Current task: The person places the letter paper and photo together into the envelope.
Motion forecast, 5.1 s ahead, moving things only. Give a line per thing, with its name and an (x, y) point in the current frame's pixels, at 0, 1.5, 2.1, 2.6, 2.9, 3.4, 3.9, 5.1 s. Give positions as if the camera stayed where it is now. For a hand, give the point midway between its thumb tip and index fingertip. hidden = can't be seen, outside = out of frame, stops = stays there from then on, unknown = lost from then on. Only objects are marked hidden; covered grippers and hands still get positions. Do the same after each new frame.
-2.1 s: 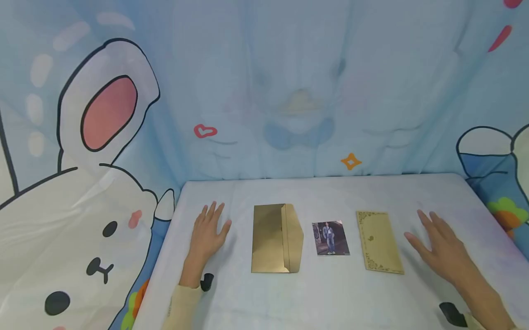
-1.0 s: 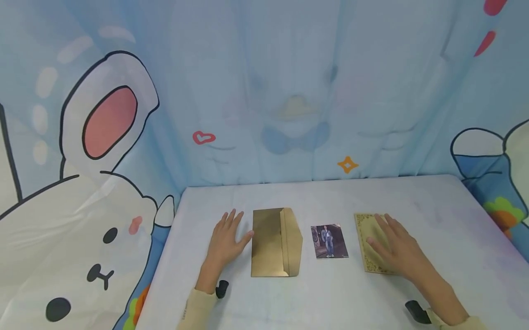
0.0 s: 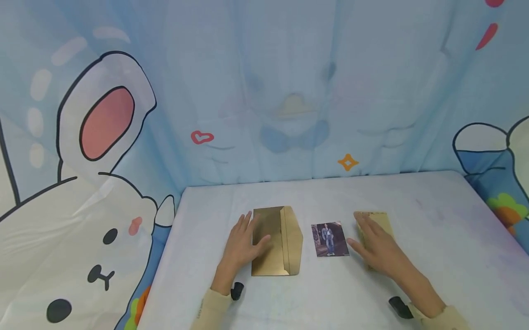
left hand: (278, 223) (288, 224) (292, 225) (295, 226) (295, 227) (298, 228) (302, 228) (298, 234)
right hand: (362, 223) (339, 230) (327, 232) (319, 235) (311, 236) (303, 237) (298, 236) (298, 237)

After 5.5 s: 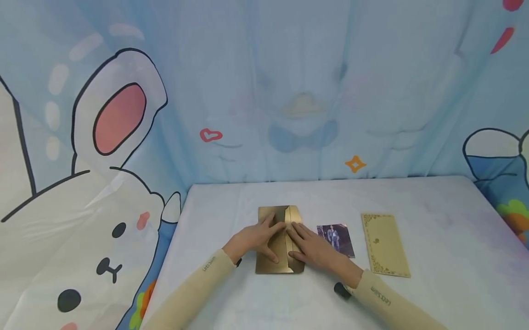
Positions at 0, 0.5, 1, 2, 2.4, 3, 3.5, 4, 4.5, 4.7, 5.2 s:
right hand: (303, 239) (304, 239) (304, 239) (305, 239) (306, 239) (312, 236) (327, 231) (338, 232) (349, 232) stops

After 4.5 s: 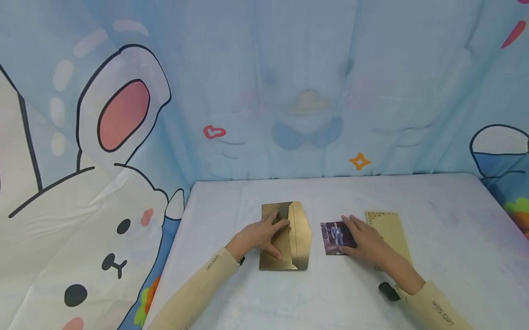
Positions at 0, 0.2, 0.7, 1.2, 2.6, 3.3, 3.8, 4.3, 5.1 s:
small photo of a person: (339, 238) (339, 238) (341, 238) (342, 238) (337, 240) (331, 238) (328, 239) (323, 238) (315, 239)
right hand: (353, 230) (354, 230) (356, 231) (360, 229) (360, 228) (353, 226) (350, 225) (345, 225) (337, 226)

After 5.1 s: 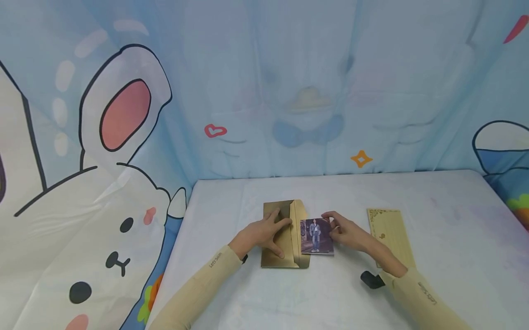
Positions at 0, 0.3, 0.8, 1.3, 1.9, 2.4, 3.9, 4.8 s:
small photo of a person: (317, 237) (314, 236) (310, 237) (307, 238) (303, 238) (299, 238) (297, 239) (295, 240)
right hand: (339, 223) (336, 223) (331, 224) (328, 224) (324, 224) (320, 226) (314, 226) (310, 226)

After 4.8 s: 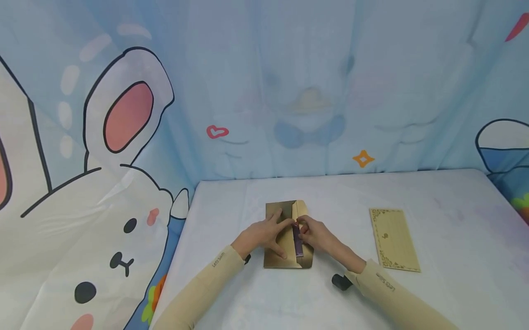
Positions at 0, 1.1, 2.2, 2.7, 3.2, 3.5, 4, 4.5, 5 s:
right hand: (312, 226) (311, 227) (308, 229) (314, 228) (321, 231) (326, 229) (337, 228) (346, 228) (355, 228)

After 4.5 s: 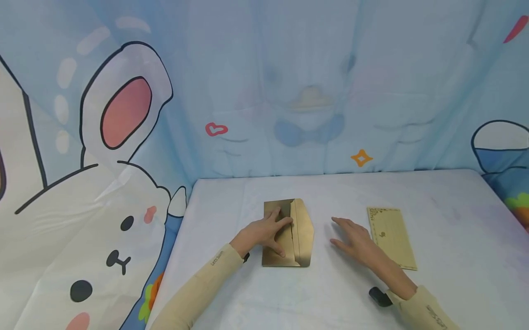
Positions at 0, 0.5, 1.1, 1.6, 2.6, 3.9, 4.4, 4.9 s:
right hand: (344, 227) (353, 227) (363, 226) (372, 228) (394, 228) (418, 226) stops

